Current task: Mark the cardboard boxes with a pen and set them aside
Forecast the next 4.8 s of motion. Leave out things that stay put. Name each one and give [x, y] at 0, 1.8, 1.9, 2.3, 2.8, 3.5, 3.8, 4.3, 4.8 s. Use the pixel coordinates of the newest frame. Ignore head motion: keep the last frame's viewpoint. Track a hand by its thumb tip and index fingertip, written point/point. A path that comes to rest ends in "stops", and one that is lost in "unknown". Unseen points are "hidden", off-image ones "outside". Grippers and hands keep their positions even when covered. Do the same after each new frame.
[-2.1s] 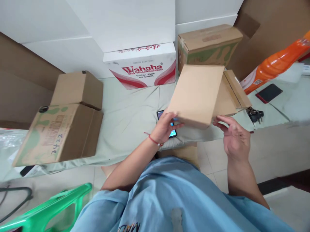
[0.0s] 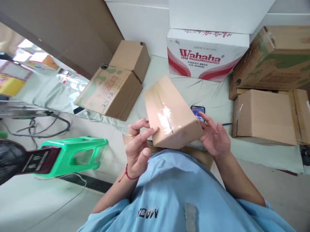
small plain cardboard box: [172, 113] [169, 130] [173, 130] [183, 118] [163, 124] [162, 116] [165, 114] [166, 113] [168, 113]
pen with black grip: [227, 124] [227, 124] [227, 124] [227, 124] [227, 124] [233, 123] [237, 122] [244, 121] [220, 124]
left hand: [148, 150]/[155, 131] [141, 127]/[147, 112] [148, 132]/[150, 113] [163, 146]/[152, 125] unknown
right hand: [214, 123]/[196, 114] [201, 135]/[188, 127] [203, 133]/[189, 125] [198, 140]/[197, 122] [189, 144]/[188, 116] [222, 124]/[219, 117] [222, 126]/[219, 125] [231, 121]/[235, 123] [203, 116]/[204, 114]

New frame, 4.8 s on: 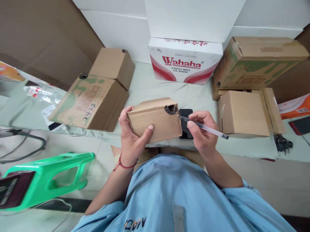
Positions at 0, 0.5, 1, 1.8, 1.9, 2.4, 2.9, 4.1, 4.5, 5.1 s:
small plain cardboard box: [156, 120] [155, 121] [157, 120] [157, 119] [158, 119] [155, 119] [159, 115] [154, 108] [154, 108] [163, 109]
pen with black grip: [204, 127] [187, 127] [185, 130] [192, 131] [194, 132] [207, 131] [203, 123] stops
black smartphone: [186, 123] [186, 123] [186, 123] [186, 123] [186, 123] [186, 123] [185, 117] [162, 114] [169, 114] [196, 116]
left hand: [153, 127]/[132, 107] [153, 127]/[132, 108] [152, 128]/[132, 108] [165, 136]/[149, 112] [167, 140]/[149, 113] [161, 140]/[147, 113] [162, 136]/[148, 108] [162, 126]/[150, 96] [163, 125]/[152, 99] [156, 126]/[155, 103]
right hand: [189, 121]/[189, 119] [174, 119]/[174, 117] [175, 122]/[172, 122] [181, 120]/[180, 120] [184, 121]/[183, 120] [211, 134]/[205, 127] [179, 128]/[190, 122] [166, 125]/[187, 110] [167, 125]/[188, 110] [187, 119]/[202, 114]

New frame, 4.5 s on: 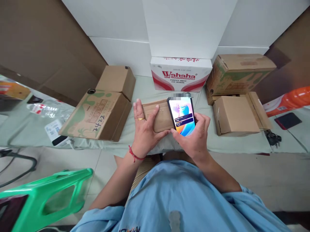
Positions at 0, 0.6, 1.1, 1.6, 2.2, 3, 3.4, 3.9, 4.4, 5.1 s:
small plain cardboard box: [159, 115] [167, 115] [150, 119] [152, 129] [162, 114] [140, 86] stops
small plain cardboard box: [235, 115] [235, 115] [235, 115] [235, 115] [235, 115] [235, 115] [235, 115] [235, 115] [234, 116] [158, 128]
black smartphone: [183, 116] [198, 119] [184, 131] [185, 137] [185, 137] [185, 137] [185, 137] [185, 137] [185, 137] [182, 133]
left hand: [168, 129]/[159, 107] [162, 131]/[162, 110] [136, 126]/[127, 123] [132, 131]/[133, 128] [115, 115]/[126, 115] [141, 139]/[136, 137] [149, 136]/[148, 138] [206, 125]/[206, 129] unknown
right hand: [173, 129]/[191, 114] [189, 122]/[201, 117] [183, 141]/[187, 131] [195, 123]/[188, 119] [180, 124]/[177, 122] [151, 101]/[155, 98] [238, 121]/[243, 117] [260, 128]/[251, 131] [237, 138]/[238, 130] [180, 143]/[183, 129]

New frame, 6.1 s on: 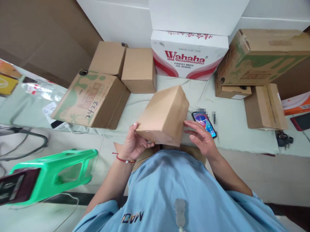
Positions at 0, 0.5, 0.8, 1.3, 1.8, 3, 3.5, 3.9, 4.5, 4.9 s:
small plain cardboard box: [164, 116] [166, 115] [172, 117] [179, 117] [153, 124] [167, 125] [170, 121] [165, 124] [155, 127] [160, 124]
left hand: [140, 122]/[148, 125] [149, 131]/[146, 122] [160, 153]/[151, 127] [157, 145]/[153, 128] [124, 136]/[144, 133] [130, 123]/[145, 126] [146, 136]/[138, 119] [145, 136]/[138, 119] [132, 120]/[140, 118] [136, 121]/[142, 117]
right hand: [190, 136]/[184, 124] [196, 127]/[188, 119] [194, 128]/[191, 124] [193, 134]/[192, 124] [184, 144]/[182, 128] [200, 131]/[195, 122] [199, 133]/[196, 118] [208, 127]/[196, 123] [186, 144]/[184, 139] [188, 144]/[182, 127]

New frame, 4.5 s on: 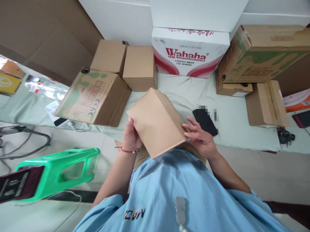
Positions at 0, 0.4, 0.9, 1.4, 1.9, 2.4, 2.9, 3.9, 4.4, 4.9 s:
small plain cardboard box: [157, 123] [160, 121] [168, 119] [168, 126] [171, 125] stops
pen with black grip: [216, 117] [216, 117] [216, 117] [217, 116] [223, 113] [238, 104] [203, 103] [221, 122] [230, 123] [230, 123]
left hand: [133, 117]/[142, 116] [137, 118]/[143, 115] [152, 120]/[150, 109] [159, 121]/[150, 101] [162, 118]/[165, 114] stops
right hand: [187, 140]/[185, 135] [190, 140]/[183, 124] [187, 139]/[187, 121] [217, 115]/[215, 112] [219, 118]/[222, 110] [230, 107]/[224, 108] [186, 101]/[186, 105] [225, 120]/[222, 116] [199, 125]/[209, 118] [198, 128]/[209, 121]

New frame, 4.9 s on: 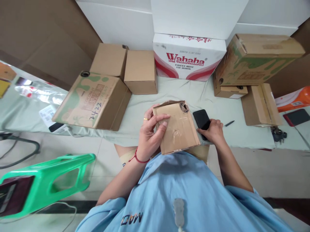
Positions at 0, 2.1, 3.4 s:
small plain cardboard box: [176, 127] hidden [159, 123]
black smartphone: [202, 122] [205, 128] [213, 125]
right hand: [198, 129]/[209, 122] [183, 135]/[215, 125] [205, 131]/[219, 123]

